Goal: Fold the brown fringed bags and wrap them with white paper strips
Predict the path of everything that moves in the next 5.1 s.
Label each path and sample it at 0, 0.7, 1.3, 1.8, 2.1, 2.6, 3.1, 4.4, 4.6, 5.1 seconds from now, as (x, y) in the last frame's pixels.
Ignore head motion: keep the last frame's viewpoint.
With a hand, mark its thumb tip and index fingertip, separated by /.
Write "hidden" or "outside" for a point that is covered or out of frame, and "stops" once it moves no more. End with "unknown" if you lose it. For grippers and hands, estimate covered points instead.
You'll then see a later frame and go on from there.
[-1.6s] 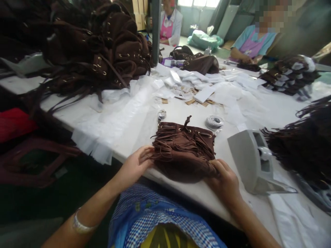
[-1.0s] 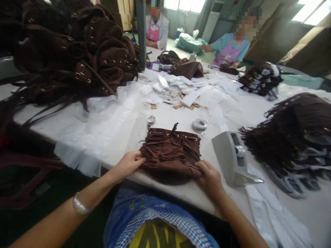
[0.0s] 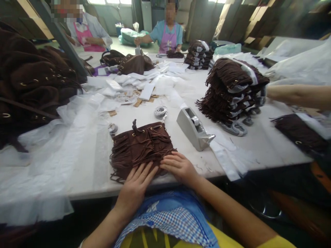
left hand: (142, 182)/(157, 168) (144, 185)/(156, 172) (154, 187)/(156, 171) (153, 185)/(156, 170) (153, 186)/(156, 172) (154, 189)/(156, 171) (153, 186)/(157, 172) (154, 187)/(156, 171) (152, 186)/(156, 172) (144, 183)/(156, 172)
right hand: (169, 170)/(159, 169) (169, 144)/(170, 141) (167, 148)/(166, 137) (160, 137)/(162, 126) (158, 164)/(149, 160) (169, 172)/(161, 171) (146, 148)/(143, 140) (174, 156)/(168, 154) (164, 177)/(157, 176) (167, 177)/(160, 176)

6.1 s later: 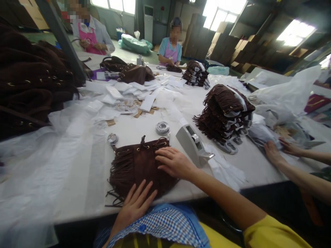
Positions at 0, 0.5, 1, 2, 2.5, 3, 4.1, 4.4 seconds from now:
brown fringed drawstring bag: (143, 169) (143, 169) (143, 169) (143, 169) (145, 161) (148, 159) (148, 166) (147, 168)
coiled strap in white wrapping: (162, 128) (162, 128) (162, 128) (162, 127) (161, 131) (149, 141) hidden hidden
left hand: (153, 209)/(157, 192) (153, 209)/(157, 193) (151, 206)/(157, 193) (147, 193)/(144, 197) (145, 135)/(145, 140) (152, 148)/(151, 155) (150, 169)/(158, 159) (152, 178)/(163, 168)
right hand: (162, 167)/(160, 160) (165, 153)/(164, 148) (166, 160)/(162, 159) (162, 127)/(166, 123) (164, 128)/(164, 125) (150, 139)/(147, 137) (157, 143)/(154, 139) (158, 137)/(155, 135)

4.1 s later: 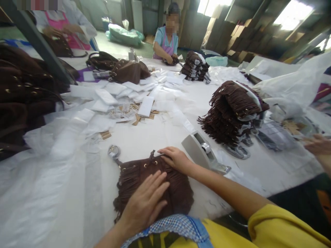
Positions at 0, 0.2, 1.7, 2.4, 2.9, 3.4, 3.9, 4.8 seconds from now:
brown fringed drawstring bag: (154, 189) (152, 189) (154, 192) (154, 192) (154, 194) (155, 194) (154, 193) (158, 199)
small white paper sheet: hidden hidden hidden (174, 117) (179, 146) (159, 182) (161, 179) (151, 194)
left hand: (158, 198)/(167, 185) (160, 203)/(173, 191) (117, 185)/(111, 167) unknown
right hand: (161, 158)/(157, 154) (162, 151)/(159, 148) (162, 151)/(157, 147) (178, 121)/(180, 114) (181, 146)/(178, 140) (159, 186)/(159, 180) (157, 171)/(155, 173) (157, 192)/(152, 192)

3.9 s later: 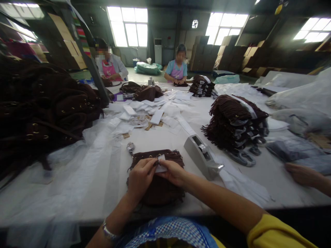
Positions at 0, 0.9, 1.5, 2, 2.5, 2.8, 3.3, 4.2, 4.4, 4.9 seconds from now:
small white paper sheet: (161, 164) (152, 171) (149, 171) (148, 172) (150, 171) (147, 172) (147, 171) (147, 173) (150, 172) (152, 173)
left hand: (154, 165)/(158, 160) (153, 166)/(152, 165) (151, 167)/(150, 165) (151, 171)/(147, 164) (151, 175)/(151, 168) (149, 172)/(146, 167) (151, 171)/(147, 165) (149, 174)/(147, 167) (152, 175)/(149, 168) (151, 181)/(154, 171)
right hand: (159, 159)/(158, 159) (156, 167)/(153, 170) (154, 168)/(151, 169) (152, 172)/(152, 173) (151, 170)/(154, 174) (151, 172)/(152, 174) (153, 170)/(153, 175) (151, 172)/(152, 174) (151, 171)/(153, 174) (152, 169)/(155, 175)

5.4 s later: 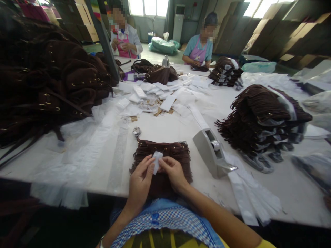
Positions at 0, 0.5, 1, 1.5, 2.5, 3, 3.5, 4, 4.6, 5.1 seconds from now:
small white paper sheet: (157, 162) (157, 163) (155, 164) (155, 164) (149, 164) (149, 164) (154, 164) (155, 165) (156, 165) (153, 165)
right hand: (160, 160)/(158, 162) (158, 168)/(154, 164) (234, 155)/(224, 161) (240, 170)/(235, 171) (157, 159)/(159, 142) (160, 161)/(155, 143) (166, 165)/(162, 148) (236, 157)/(226, 162) (236, 175)/(230, 175) (158, 171)/(157, 174)

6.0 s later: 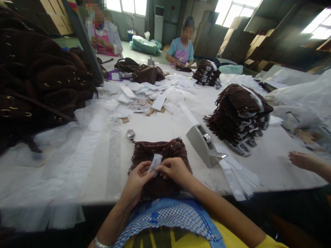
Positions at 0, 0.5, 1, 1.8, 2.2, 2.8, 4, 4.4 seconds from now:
brown fringed drawstring bag: (160, 167) (160, 167) (160, 167) (163, 163) (163, 164) (160, 157) (162, 152) (159, 152)
small white paper sheet: (155, 163) (157, 164) (160, 160) (167, 148) stops
left hand: (156, 171)/(153, 163) (155, 167)/(156, 163) (158, 165)/(157, 160) (161, 174)/(165, 169) (136, 177)/(138, 171) (152, 185)/(162, 178) (161, 164)/(170, 155) (166, 160)/(173, 151)
right hand: (155, 168)/(160, 173) (160, 166)/(159, 171) (163, 164)/(156, 165) (173, 181)/(170, 174) (192, 167)/(190, 166) (184, 178)/(175, 177) (154, 195)/(152, 176) (168, 180)/(169, 164)

